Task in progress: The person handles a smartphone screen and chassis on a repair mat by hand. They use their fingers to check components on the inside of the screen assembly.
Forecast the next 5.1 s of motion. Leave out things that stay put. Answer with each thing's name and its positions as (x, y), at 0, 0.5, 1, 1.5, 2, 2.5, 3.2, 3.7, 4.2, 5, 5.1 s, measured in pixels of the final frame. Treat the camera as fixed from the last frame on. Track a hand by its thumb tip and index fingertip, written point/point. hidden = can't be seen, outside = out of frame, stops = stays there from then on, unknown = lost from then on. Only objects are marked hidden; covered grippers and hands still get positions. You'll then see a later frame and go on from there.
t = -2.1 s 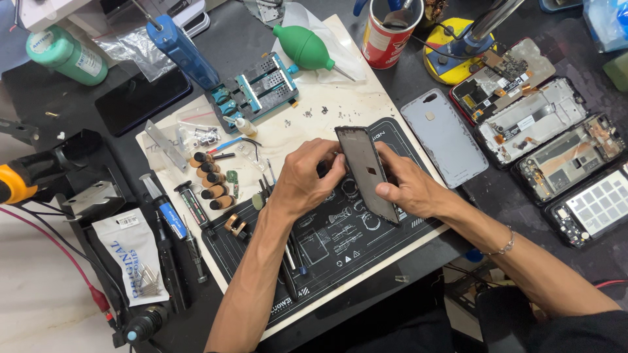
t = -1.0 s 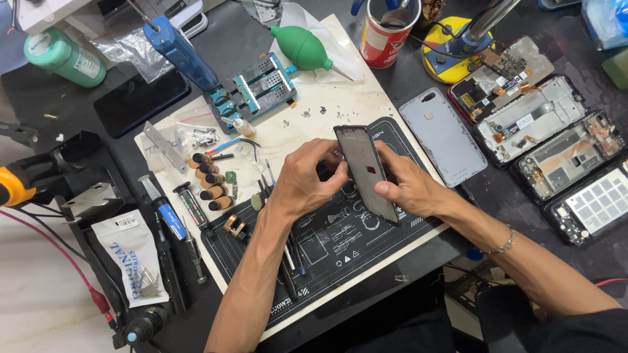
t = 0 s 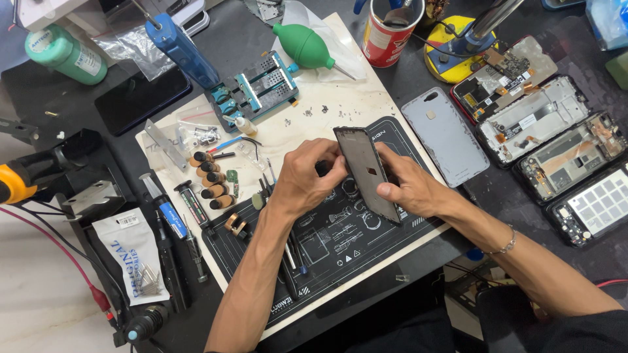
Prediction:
left hand: (342, 161)/(341, 149) (341, 163)/(342, 146) (342, 158)/(340, 150) (343, 162)/(341, 148) (347, 166)/(343, 151) (357, 182)/(355, 151) (354, 170)/(352, 162) (353, 178)/(352, 165) (352, 166)/(349, 166) (353, 166)/(354, 159) (352, 171)/(352, 163)
right hand: (381, 190)/(362, 154) (379, 188)/(364, 151) (382, 188)/(361, 158) (378, 190)/(362, 159) (380, 187)/(363, 151) (379, 185)/(366, 145) stops

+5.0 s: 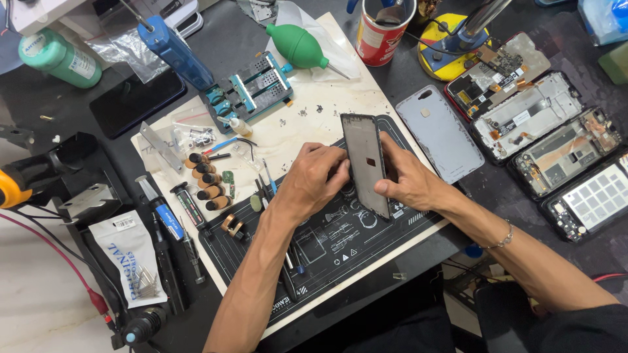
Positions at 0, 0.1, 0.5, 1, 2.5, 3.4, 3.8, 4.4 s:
gray smartphone screen frame with black rim: (366, 165) (366, 165) (365, 165) (368, 162) (372, 155) stops
left hand: (349, 165)/(350, 158) (349, 170)/(348, 162) (348, 171)/(348, 163) (348, 171)/(347, 159) (350, 171)/(347, 161) (349, 163)/(349, 158) (348, 173)/(348, 156) (351, 182)/(353, 160)
right hand: (375, 188)/(363, 141) (376, 187)/(362, 141) (376, 185)/(361, 142) (386, 182)/(367, 130) (393, 167)/(376, 129) stops

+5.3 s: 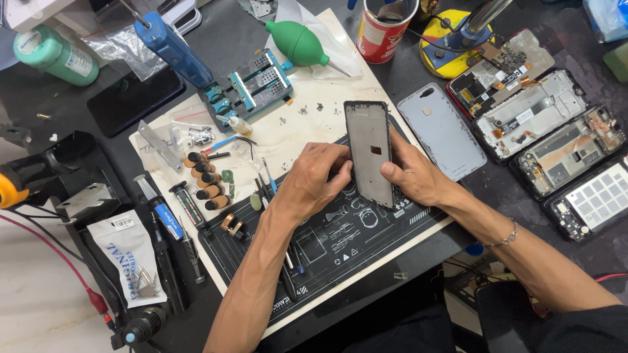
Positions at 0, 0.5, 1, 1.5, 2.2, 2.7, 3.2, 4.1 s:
right hand: (385, 168)/(375, 121) (390, 160)/(378, 120) (392, 159)/(378, 122) (393, 159)/(378, 122) (397, 162)/(381, 117) (390, 180)/(382, 115) (386, 176)/(379, 117) (386, 176)/(378, 120)

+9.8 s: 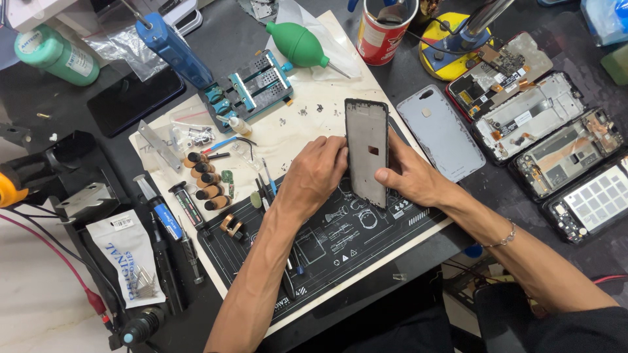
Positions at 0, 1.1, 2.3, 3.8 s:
right hand: (378, 175)/(373, 123) (379, 177)/(371, 123) (380, 181)/(372, 127) (391, 167)/(375, 129)

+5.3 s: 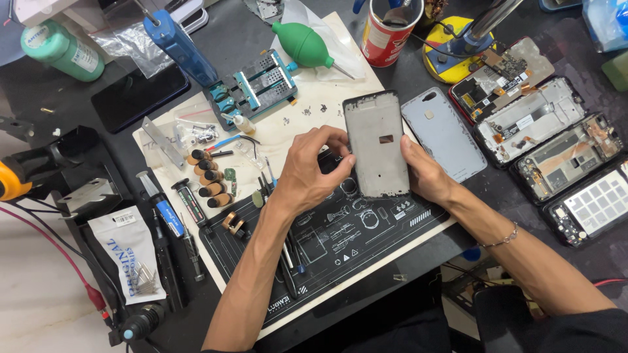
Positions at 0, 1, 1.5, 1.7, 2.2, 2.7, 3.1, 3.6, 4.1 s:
gray smartphone screen frame with black rim: (377, 144) (393, 140) (395, 138) (401, 132) (407, 125) (399, 124) stops
left hand: (352, 159)/(345, 144) (350, 174)/(349, 168) (350, 177)/(348, 168) (349, 174)/(350, 166) (354, 175)/(348, 165) (349, 161)/(346, 140) (350, 164)/(344, 137) (347, 163)/(342, 135) (345, 157)/(340, 137)
right hand: (406, 138)/(374, 137) (388, 144)/(373, 141) (391, 139)/(376, 138) (402, 130)/(376, 128) (413, 127)/(392, 104) (387, 142)/(377, 132) (388, 143)/(376, 136) (390, 142)/(380, 132) (386, 147)/(377, 141)

